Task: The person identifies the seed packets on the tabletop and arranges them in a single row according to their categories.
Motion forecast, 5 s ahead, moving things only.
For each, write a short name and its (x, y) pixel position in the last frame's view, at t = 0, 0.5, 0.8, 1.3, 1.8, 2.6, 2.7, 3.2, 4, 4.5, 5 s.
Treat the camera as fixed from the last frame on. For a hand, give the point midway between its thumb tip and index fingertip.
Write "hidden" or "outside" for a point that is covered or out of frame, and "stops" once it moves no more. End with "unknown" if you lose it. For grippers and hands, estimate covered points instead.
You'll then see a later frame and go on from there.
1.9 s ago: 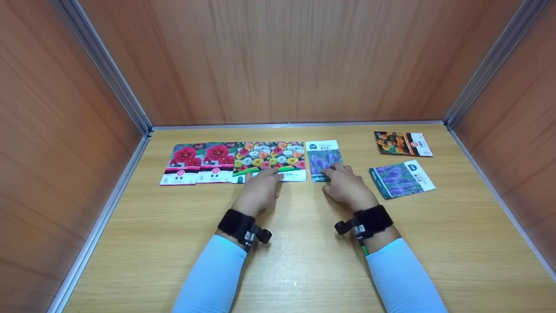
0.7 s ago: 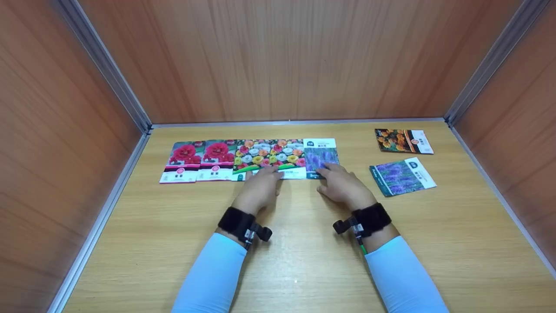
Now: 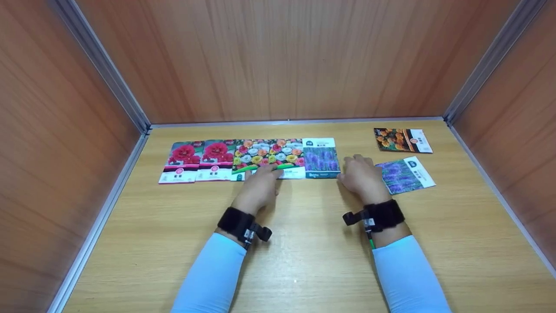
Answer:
purple lavender seed packet: (401, 176) (402, 176) (401, 175) (368, 166) (358, 161) (354, 157) stops
right hand: (338, 167) (381, 165) (381, 175) (352, 178) (346, 171) (345, 167) (345, 167) (344, 167) (342, 166) (343, 165) (373, 158)

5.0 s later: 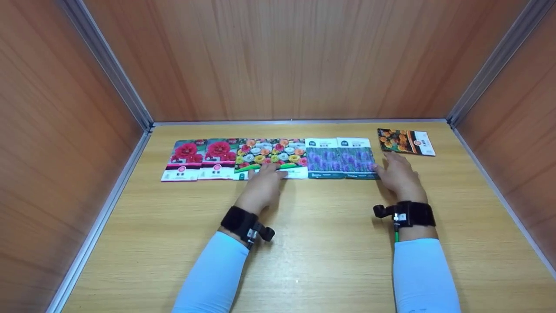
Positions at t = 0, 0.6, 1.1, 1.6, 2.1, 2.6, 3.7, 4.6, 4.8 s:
orange marigold seed packet: (406, 143) (406, 141) (407, 148) (400, 160) (400, 163) (396, 159) (391, 157) stops
right hand: (376, 159) (396, 157) (395, 162) (393, 170) (396, 171) (384, 167) (380, 168) stops

